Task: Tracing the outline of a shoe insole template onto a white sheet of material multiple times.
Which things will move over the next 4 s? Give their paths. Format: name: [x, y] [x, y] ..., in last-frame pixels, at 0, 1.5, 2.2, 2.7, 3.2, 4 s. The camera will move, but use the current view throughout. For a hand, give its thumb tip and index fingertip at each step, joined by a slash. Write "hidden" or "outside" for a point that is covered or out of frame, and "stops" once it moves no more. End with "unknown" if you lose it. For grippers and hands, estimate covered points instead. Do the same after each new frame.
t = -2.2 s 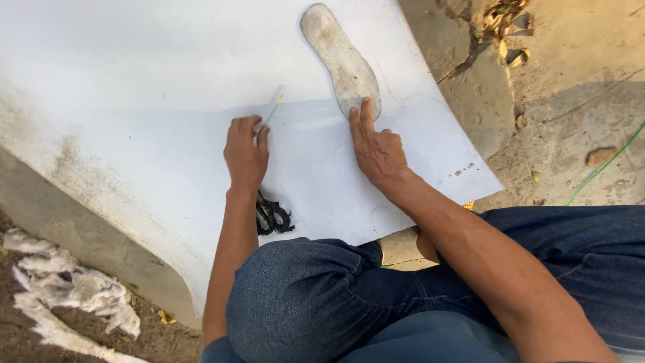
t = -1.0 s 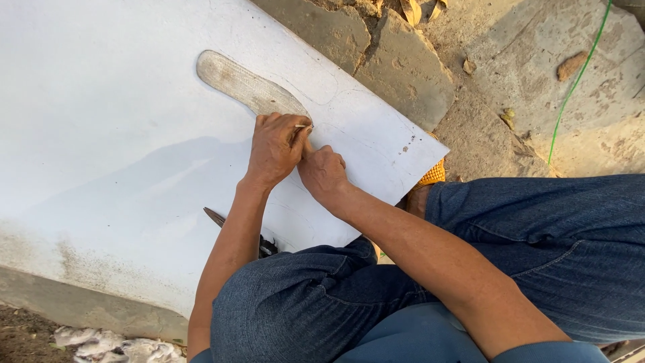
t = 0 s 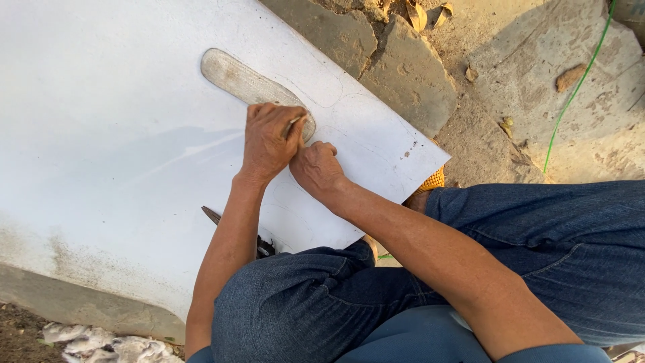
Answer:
thin pen: [294, 120] [248, 102] [207, 73] [195, 63] [190, 54] [185, 75]
left hand: [304, 116]/[305, 113] [260, 91]/[261, 87] [216, 65]/[217, 63] [202, 55]/[204, 53] [189, 54]/[192, 51] [180, 81]/[186, 82]
right hand: [315, 164]/[314, 167] [297, 134]/[279, 119] [283, 120]/[265, 106] [280, 108]/[253, 96] [282, 93]/[248, 90] [279, 89]/[228, 81]

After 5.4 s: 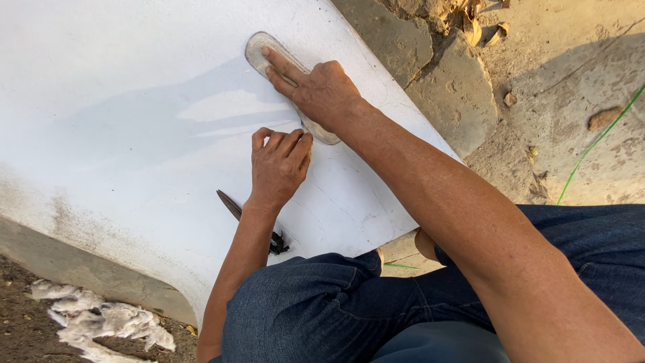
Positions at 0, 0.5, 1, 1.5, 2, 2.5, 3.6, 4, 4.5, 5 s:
worn off-white shoe insole: [294, 81] [294, 81] [295, 82] [293, 77] [293, 80] [295, 81] [293, 87] [294, 90] [166, 117] [259, 126]
thin pen: [303, 131] [324, 147] [336, 148] [329, 152] [322, 155] [315, 158] [202, 103] [243, 51] [192, 173] [244, 162]
left hand: [299, 139]/[308, 137] [320, 155]/[328, 153] [332, 151]/[339, 154] [340, 140]/[347, 146] [343, 145]/[352, 146] [317, 150]/[321, 151] [203, 89]/[217, 73] [263, 66]/[251, 57] [202, 170]/[201, 168] [308, 176]/[289, 160]
right hand: [331, 91]/[270, 69] [333, 94]/[271, 69] [333, 95]/[270, 70] [323, 82]/[270, 68] [326, 85]/[271, 69] [332, 91]/[271, 69] [329, 95]/[268, 70] [330, 123]/[315, 83] [359, 113]/[331, 69] [340, 154]/[333, 139]

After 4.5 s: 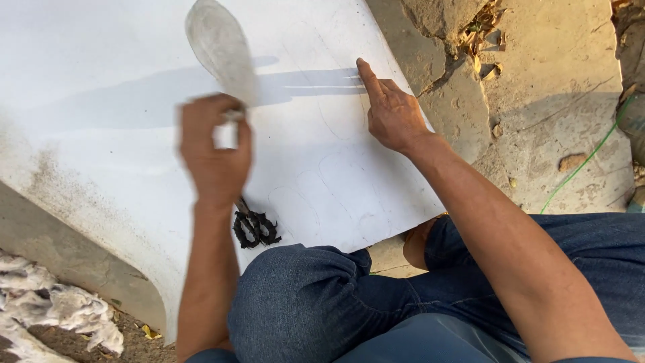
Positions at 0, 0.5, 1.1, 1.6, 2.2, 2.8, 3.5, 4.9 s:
worn off-white shoe insole: [224, 55] [284, 103] stops
thin pen: [232, 115] [269, 129] [296, 138] [304, 142] [308, 149] hidden hidden hidden
left hand: [240, 117]/[242, 110] [320, 160]/[306, 140] [309, 149]/[296, 137] [315, 156]/[305, 142] [314, 156]/[309, 148] [310, 155]/[289, 124] [310, 155]/[298, 125] [321, 159]/[298, 125]
right hand: [379, 106]/[362, 61] [353, 143]/[349, 130] [333, 162]/[333, 148] [337, 160]/[333, 149] [328, 154]/[333, 150] [333, 150]/[335, 152] [347, 174]/[335, 159] [342, 170]/[333, 160]

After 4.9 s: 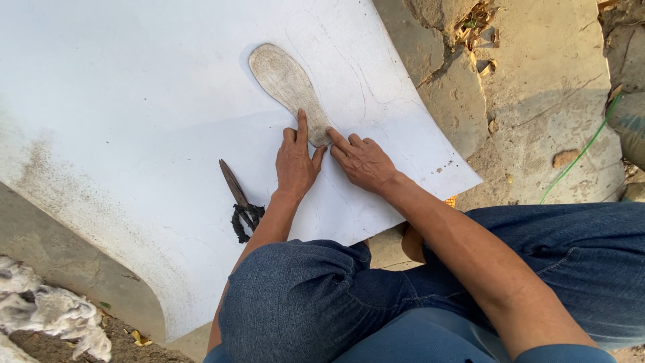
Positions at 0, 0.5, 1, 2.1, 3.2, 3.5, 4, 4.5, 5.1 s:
worn off-white shoe insole: [291, 93] [291, 92] [291, 90] [294, 93] [296, 87] [296, 85] [295, 77] [299, 81] [300, 82]
thin pen: hidden hidden hidden [327, 136] [312, 109] [307, 108] [299, 88] [281, 64] [269, 55]
left hand: [324, 147]/[301, 112] [321, 149]/[302, 111] [318, 148]/[303, 112] [341, 133]/[337, 132] [327, 103]/[323, 101] [325, 101]/[322, 99] [315, 82]/[313, 81] [299, 56]/[297, 55] [284, 46]/[282, 44]
right hand: [345, 158]/[336, 148] [340, 151]/[326, 139] [340, 155]/[325, 139] [345, 177]/[327, 146] [331, 162]/[320, 136] [329, 151]/[318, 128] [323, 135]/[314, 123] [319, 124]/[302, 101] [316, 120]/[291, 82]

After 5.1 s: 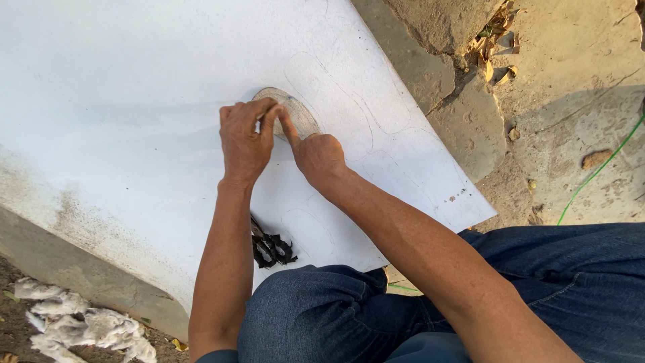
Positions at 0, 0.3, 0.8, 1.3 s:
thin pen: [264, 118] [260, 116] [240, 118] [245, 134]
left hand: [278, 107]/[277, 105] [273, 104]/[271, 104] [253, 105]/[251, 105] [255, 124]/[252, 123]
right hand: [320, 160]/[292, 124] [319, 155]/[284, 112] stops

